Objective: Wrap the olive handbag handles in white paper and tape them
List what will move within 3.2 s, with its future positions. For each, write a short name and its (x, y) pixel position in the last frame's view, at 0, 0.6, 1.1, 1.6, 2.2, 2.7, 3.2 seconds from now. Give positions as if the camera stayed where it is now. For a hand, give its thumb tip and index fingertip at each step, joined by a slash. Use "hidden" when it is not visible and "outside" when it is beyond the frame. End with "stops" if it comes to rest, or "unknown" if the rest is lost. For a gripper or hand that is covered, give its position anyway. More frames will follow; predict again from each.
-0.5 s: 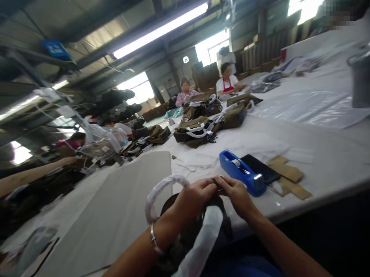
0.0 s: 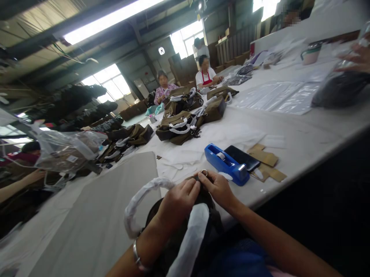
olive handbag with white-wrapped handles: (185, 223) (189, 211) (179, 216) (175, 212) (176, 225) (170, 236) (172, 233)
left hand: (197, 190)/(200, 184) (160, 244)/(171, 234) (128, 247)/(129, 242) (149, 220)/(132, 208) (153, 205)/(155, 195) (128, 208)/(144, 193) (156, 205)/(158, 201)
right hand: (199, 174)/(199, 182) (209, 162)/(206, 169) (206, 163)/(203, 163) (199, 198)/(199, 176) (188, 192)/(183, 184) (186, 197)/(186, 199) (174, 201)/(169, 182)

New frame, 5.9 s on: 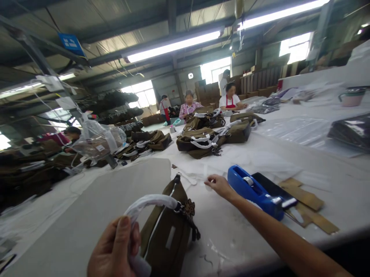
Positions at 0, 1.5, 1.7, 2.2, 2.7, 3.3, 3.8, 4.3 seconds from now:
olive handbag with white-wrapped handles: (166, 235) (191, 230) (192, 234) (198, 231) (199, 232) (187, 226) (202, 232) (187, 234)
white serrated plastic strap: (199, 178) (210, 233) (202, 228) outside (222, 236) (240, 258) (229, 258) (222, 255)
left hand: (130, 216)/(132, 231) (200, 224)/(179, 196) (199, 225)/(200, 213) (201, 232)/(198, 218) (209, 234)/(207, 220) (230, 273)/(241, 253) (215, 243)/(199, 213) (200, 230)/(186, 199)
right hand: (203, 181)/(206, 183) (212, 240)/(209, 247) (212, 249)/(215, 261) outside/(225, 252) (224, 237)/(221, 242) (229, 258)/(235, 276) (236, 251)/(224, 258) (228, 228)/(222, 211)

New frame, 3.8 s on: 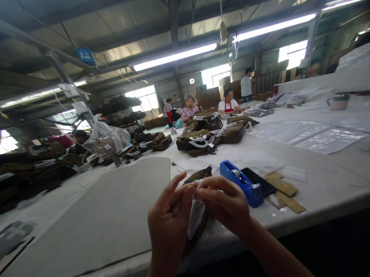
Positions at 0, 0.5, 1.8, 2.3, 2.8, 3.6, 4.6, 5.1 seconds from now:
olive handbag with white-wrapped handles: (194, 212) (182, 215) (183, 202) (191, 200) (189, 198) (185, 195) (188, 201) (188, 201)
white serrated plastic strap: (195, 189) (195, 201) (184, 194) stops
brown hang tag with barcode: hidden hidden hidden hidden (278, 195) (330, 177) (250, 274) (207, 248)
brown hang tag with barcode: hidden hidden (288, 179) (266, 179) stops
right hand: (204, 194)/(195, 194) (207, 195)/(203, 182) (291, 182)/(290, 181) (296, 168)/(291, 170) (276, 187)/(279, 190) (333, 166)/(329, 166) (232, 243)/(233, 249) (205, 240)/(205, 245)

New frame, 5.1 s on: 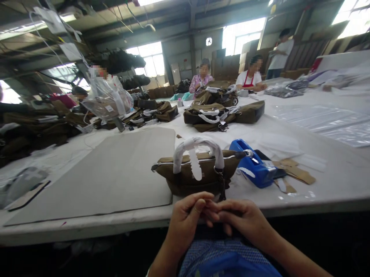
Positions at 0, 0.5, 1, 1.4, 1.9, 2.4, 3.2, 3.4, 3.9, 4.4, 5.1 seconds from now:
brown hang tag with barcode: (217, 219) (211, 204) (206, 190) (208, 189) (202, 189) (196, 190) (192, 184) stops
left hand: (202, 197)/(210, 194) (175, 166)/(182, 161) (166, 168)/(170, 166) (166, 168)/(165, 167) (183, 171)/(184, 170) (186, 173)/(190, 168) (188, 175)/(191, 169) (188, 175)/(189, 166) (187, 175)/(190, 170) (187, 177)/(189, 174) (187, 177)/(188, 177)
right hand: (214, 211)/(211, 214) (194, 170)/(190, 176) (193, 178)/(189, 175) (203, 177)/(201, 169) (203, 170)/(199, 169) (200, 171)/(196, 170) (199, 171)/(199, 168) (194, 175)/(197, 173) (194, 173)/(195, 168) (194, 173)/(195, 168) (195, 175)/(194, 171)

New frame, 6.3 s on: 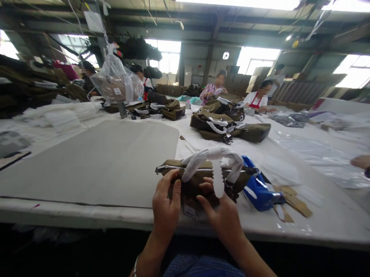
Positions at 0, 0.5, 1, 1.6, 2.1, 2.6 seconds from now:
olive handbag with white-wrapped handles: (201, 185) (200, 184) (200, 195) (188, 192) (195, 185) (253, 133)
left hand: (180, 182)/(179, 171) (176, 175)/(167, 164) (182, 171)/(176, 157) (203, 189)/(203, 176) (176, 177)/(178, 160) (227, 123)/(230, 109)
right hand: (200, 194)/(203, 181) (243, 189)/(243, 179) (232, 182)/(224, 163) (211, 191)/(202, 176) (222, 192)/(227, 176) (329, 141)/(329, 129)

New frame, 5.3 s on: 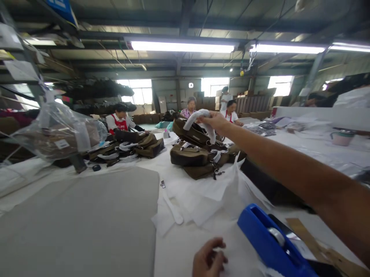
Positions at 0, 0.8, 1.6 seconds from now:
olive handbag with white-wrapped handles: (194, 133) hidden outside
left hand: (224, 252)/(223, 243) outside unknown
right hand: (196, 118)/(197, 121) outside unknown

